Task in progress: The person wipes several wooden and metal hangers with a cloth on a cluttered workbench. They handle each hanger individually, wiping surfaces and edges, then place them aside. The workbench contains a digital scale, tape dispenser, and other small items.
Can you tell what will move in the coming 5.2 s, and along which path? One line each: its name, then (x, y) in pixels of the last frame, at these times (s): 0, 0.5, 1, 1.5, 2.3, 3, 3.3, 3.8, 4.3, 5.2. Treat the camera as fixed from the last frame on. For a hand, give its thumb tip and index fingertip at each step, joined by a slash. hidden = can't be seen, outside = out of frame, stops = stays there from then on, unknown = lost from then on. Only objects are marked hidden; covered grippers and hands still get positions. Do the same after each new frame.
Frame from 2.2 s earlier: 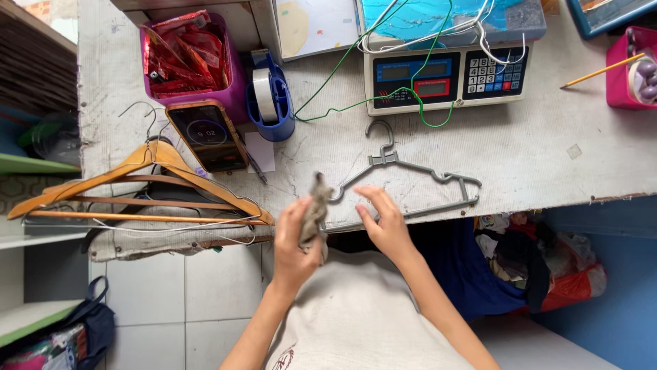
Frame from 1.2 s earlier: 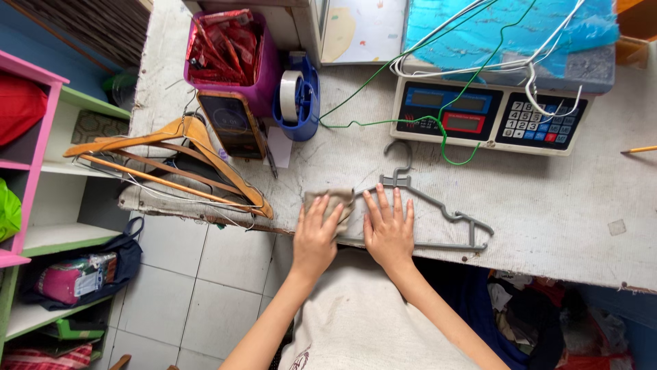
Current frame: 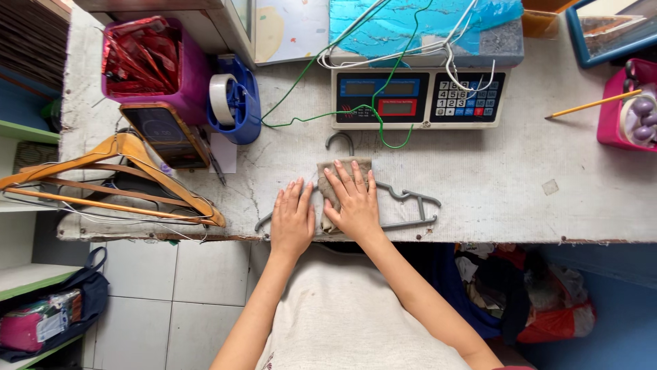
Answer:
beige wiping cloth: (345, 188) (412, 198) (394, 199) (372, 188) (351, 189) (349, 204) (351, 187) (345, 213) (345, 220) (397, 232)
gray plastic hanger: (347, 199) (348, 201) (345, 197) (344, 199) (343, 200) (340, 198) (338, 198) (332, 203) stops
left hand: (312, 207)/(309, 184) (301, 210)/(309, 182) (300, 210)/(306, 181) (299, 212)/(306, 183) (300, 210)/(305, 181) (298, 210)/(301, 181) (296, 212)/(301, 183) (294, 212)/(297, 182) stops
right hand: (327, 202)/(328, 170) (405, 207)/(398, 185) (401, 203)/(392, 175) (367, 197)/(356, 186) (350, 203)/(335, 186) (348, 212)/(334, 194) (345, 195)/(336, 169) (352, 207)/(337, 187) (342, 230)/(331, 211) (397, 233)/(390, 228)

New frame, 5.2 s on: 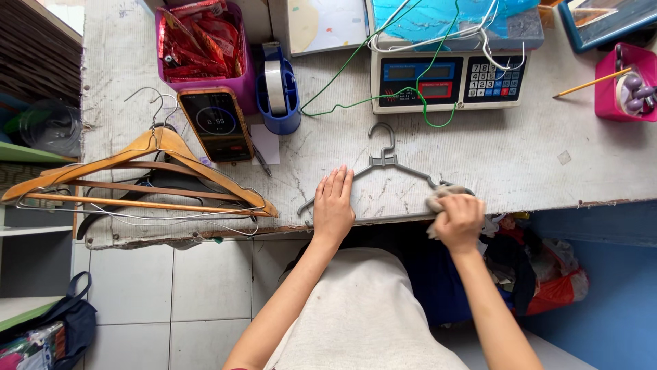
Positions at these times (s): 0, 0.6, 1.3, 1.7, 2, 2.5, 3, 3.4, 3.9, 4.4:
beige wiping cloth: (448, 205) (410, 203) (426, 172) (498, 182) (519, 184) (513, 179) (506, 169) (506, 168) (511, 173) (519, 178)
gray plastic hanger: (386, 187) (385, 189) (384, 183) (389, 183) (393, 181) (401, 204) (341, 205) (168, 188) (186, 183) (177, 182)
green wire hanger: (400, 68) (400, 68) (400, 68) (400, 68) (400, 68) (400, 68) (400, 68) (400, 68) (400, 68) (417, 65)
left hand: (341, 197)/(348, 169) (340, 197)/(349, 168) (340, 196)/(348, 167) (345, 195)/(353, 167) (352, 195)/(357, 168) (375, 239)/(387, 192) (301, 227)/(301, 200) (122, 217)/(138, 191) (148, 199)/(168, 166) (420, 113)/(435, 81)
right hand: (447, 206)/(441, 202) (406, 204)/(403, 205) (422, 186)/(414, 173) (494, 182)/(485, 172) (514, 183)/(511, 172) (500, 178)/(501, 173) (500, 180)/(495, 174) (498, 178)/(493, 171) (501, 178)/(499, 175) (506, 181)/(510, 172)

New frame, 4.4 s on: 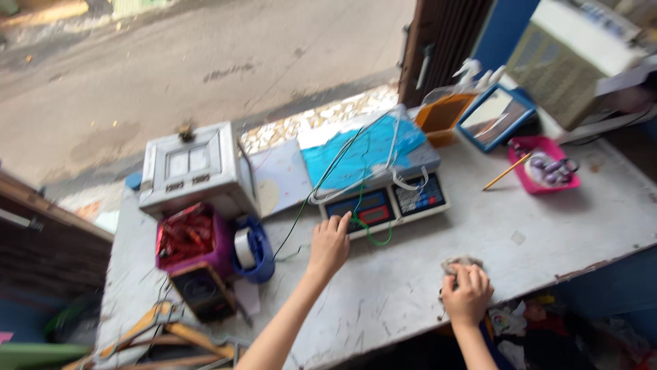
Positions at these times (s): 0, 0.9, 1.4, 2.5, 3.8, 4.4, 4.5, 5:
beige wiping cloth: (463, 270) (464, 268) (484, 282) (412, 299) (387, 309) (420, 301) (379, 294) (439, 313)
green wire hanger: (339, 201) (360, 263) (355, 315) (348, 316) (344, 320) (347, 317) (348, 317) (351, 320)
left hand: (348, 237)/(349, 212) (356, 248)/(363, 251) (356, 295)/(342, 298) (348, 288)/(341, 295) (344, 292)/(338, 298) (346, 290)/(340, 297) stops
right hand: (453, 275)/(453, 267) (456, 272)/(455, 264) (496, 270)/(493, 266) (410, 300)/(401, 285) (381, 317)/(370, 300) (418, 302)/(410, 286) (378, 307)/(368, 290) (438, 309)/(427, 296)

